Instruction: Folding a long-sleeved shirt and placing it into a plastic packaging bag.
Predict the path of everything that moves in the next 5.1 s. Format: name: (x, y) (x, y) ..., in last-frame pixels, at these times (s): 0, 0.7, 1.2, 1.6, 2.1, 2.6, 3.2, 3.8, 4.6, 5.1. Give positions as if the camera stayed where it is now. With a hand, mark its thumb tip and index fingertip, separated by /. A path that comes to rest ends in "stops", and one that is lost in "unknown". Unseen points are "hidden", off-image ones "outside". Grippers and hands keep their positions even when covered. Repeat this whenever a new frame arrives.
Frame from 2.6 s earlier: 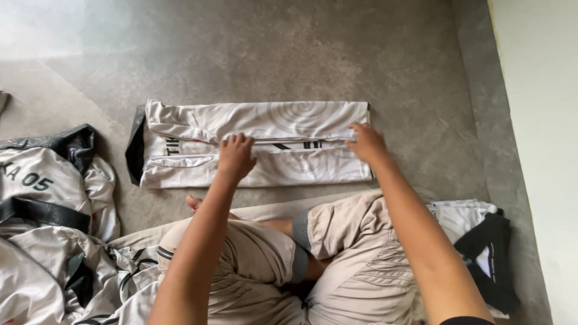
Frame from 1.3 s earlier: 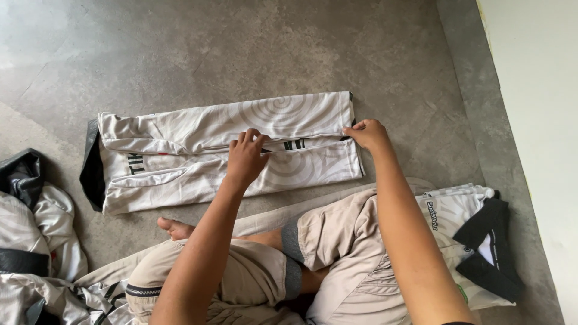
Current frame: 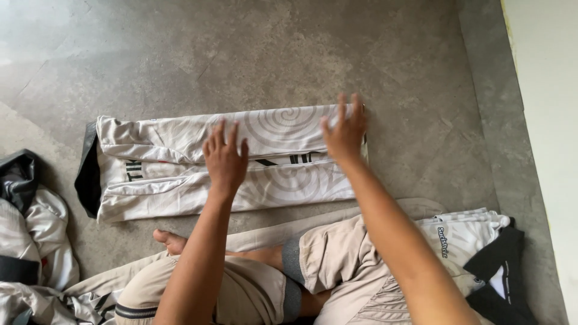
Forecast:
white patterned polo shirt with black collar: (226, 162) (226, 162) (226, 162) (226, 162) (226, 162) (226, 162) (257, 232) (237, 202) (220, 209) (220, 209)
left hand: (245, 140)/(238, 121) (243, 154)/(222, 134) (217, 150)/(196, 135) (198, 141)/(179, 128) (262, 157)/(247, 133) (210, 153)/(191, 132) (178, 192)/(173, 182) (191, 176)/(195, 177) (210, 170)/(199, 145) (223, 173)/(203, 146)
right hand: (324, 119)/(342, 95) (326, 127)/(335, 100) (292, 154)/(295, 127) (289, 153)/(293, 126) (280, 165)/(277, 139) (309, 143)/(314, 119) (317, 158)/(325, 140) (267, 163)/(268, 157) (253, 170)/(253, 148) (275, 161)/(280, 136)

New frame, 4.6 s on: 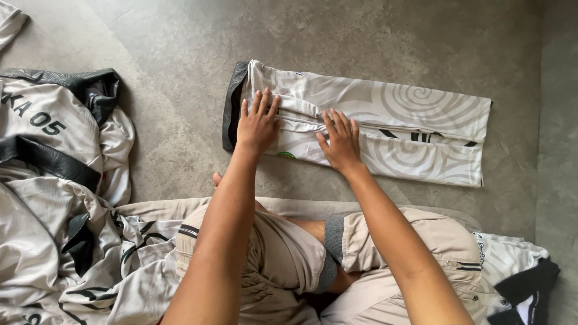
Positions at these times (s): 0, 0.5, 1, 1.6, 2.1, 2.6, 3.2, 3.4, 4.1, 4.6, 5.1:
white patterned polo shirt with black collar: (357, 126) (357, 126) (357, 126) (357, 126) (357, 126) (357, 126) (312, 118) (352, 109) (367, 110) (410, 109) (336, 102)
left hand: (280, 122)/(277, 97) (291, 128)/(279, 99) (252, 109)/(239, 90) (279, 83)/(275, 62) (293, 81)/(286, 52) (292, 112)/(282, 81) (390, 123)/(381, 115) (409, 120)/(387, 119) (409, 129)/(390, 121) (418, 122)/(407, 124) (323, 104)/(308, 95)
right hand: (317, 135)/(323, 114) (339, 132)/(350, 110) (413, 120)/(429, 104) (417, 94)/(428, 77) (387, 92)/(400, 70) (367, 117)/(381, 99) (393, 153)/(405, 150) (393, 154)/(401, 152) (396, 149)/(402, 153) (418, 143)/(417, 152) (344, 131)/(339, 121)

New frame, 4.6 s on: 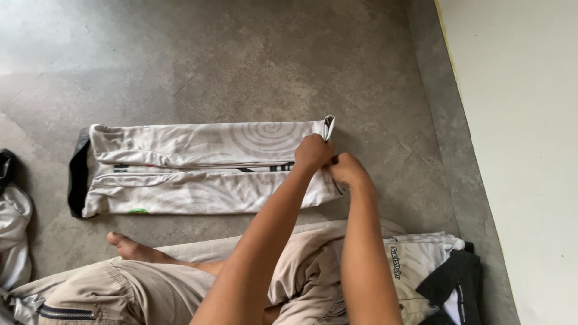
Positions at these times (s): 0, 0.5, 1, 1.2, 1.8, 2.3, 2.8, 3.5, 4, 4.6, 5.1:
white patterned polo shirt with black collar: (206, 169) (183, 163) (202, 162) (202, 162) (203, 168) (193, 165) (190, 167) (199, 167) (214, 170) (210, 178) (223, 174)
left hand: (328, 147)/(321, 149) (214, 152)/(204, 144) (249, 201)/(238, 209) (251, 201)/(244, 203) (256, 205)/(243, 198) (237, 205)/(230, 212) (222, 191)/(208, 186) (287, 224)/(273, 204) (291, 207)/(289, 206) (205, 217)/(211, 213) (221, 205)/(214, 220)
right hand: (327, 169)/(330, 176) (239, 175)/(239, 164) (287, 167)/(303, 156) (293, 169)/(306, 157) (263, 127)/(263, 119) (235, 121)/(235, 117) (220, 118)/(223, 101) (282, 143)/(294, 142) (295, 141)/(303, 139) (217, 133)/(227, 125) (226, 138)/(225, 124)

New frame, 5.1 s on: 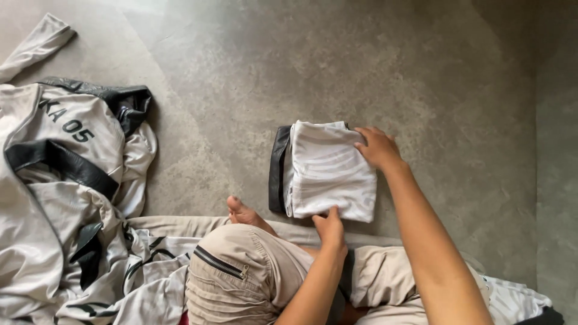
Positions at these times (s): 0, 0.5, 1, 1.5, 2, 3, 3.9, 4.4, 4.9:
white patterned polo shirt with black collar: (325, 172) (342, 160) (337, 183) (336, 188) (335, 185) (337, 164) (335, 160) (334, 157) (339, 163)
left hand: (337, 202)/(314, 213) (310, 188)/(299, 180) (297, 182)/(281, 173) (305, 162)/(290, 155) (304, 163)/(291, 167) (301, 151)/(290, 151) (289, 192)/(279, 189) (286, 189)/(282, 194) (297, 198)/(285, 191)
right hand: (357, 143)/(356, 129) (375, 188)/(387, 182) (392, 196)/(396, 190) (373, 169)/(385, 163) (372, 171)/(386, 165) (383, 169)/(389, 164) (369, 201)/(370, 197) (369, 196)/(377, 191) (373, 206)/(378, 202)

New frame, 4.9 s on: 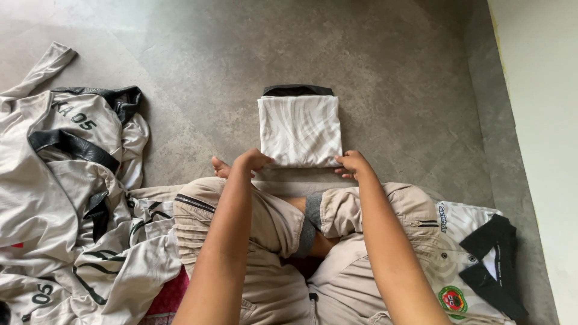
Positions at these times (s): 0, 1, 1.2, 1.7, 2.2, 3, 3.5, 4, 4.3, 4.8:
white patterned polo shirt with black collar: (300, 127) (304, 137) (301, 141) (303, 137) (303, 134) (300, 146) (293, 135) (313, 129) (309, 132) (309, 134)
left hand: (269, 161)/(261, 160) (263, 132)/(254, 132) (266, 121)/(257, 115) (264, 109)/(260, 110) (267, 117)/(256, 100) (307, 131)/(302, 122) (319, 125)/(305, 125) (297, 111)/(299, 116) (278, 126)/(269, 122) (268, 121)/(266, 124)
right hand: (336, 157)/(343, 157) (345, 135)/(351, 133) (340, 124)/(346, 121) (340, 118)/(344, 116) (336, 117)/(349, 101) (326, 141)/(346, 135) (315, 148)/(309, 132) (339, 127)/(339, 130) (337, 134)/(350, 129) (344, 133)/(349, 134)

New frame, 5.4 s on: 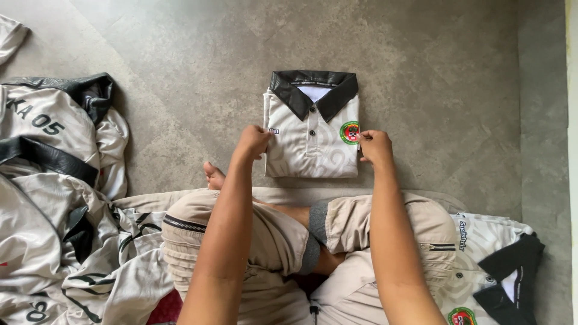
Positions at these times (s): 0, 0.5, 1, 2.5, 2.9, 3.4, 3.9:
left hand: (271, 135)/(265, 137) (273, 153)/(265, 150) (266, 121)/(264, 120) (268, 120)/(262, 121) (269, 143)/(260, 140) (266, 162)/(258, 155) (262, 164)/(254, 156)
right hand: (358, 136)/(362, 137) (345, 158)/(356, 152) (356, 121)/(359, 117) (351, 125)/(360, 126) (348, 132)/(360, 135) (337, 159)/(353, 149) (351, 155)/(356, 150)

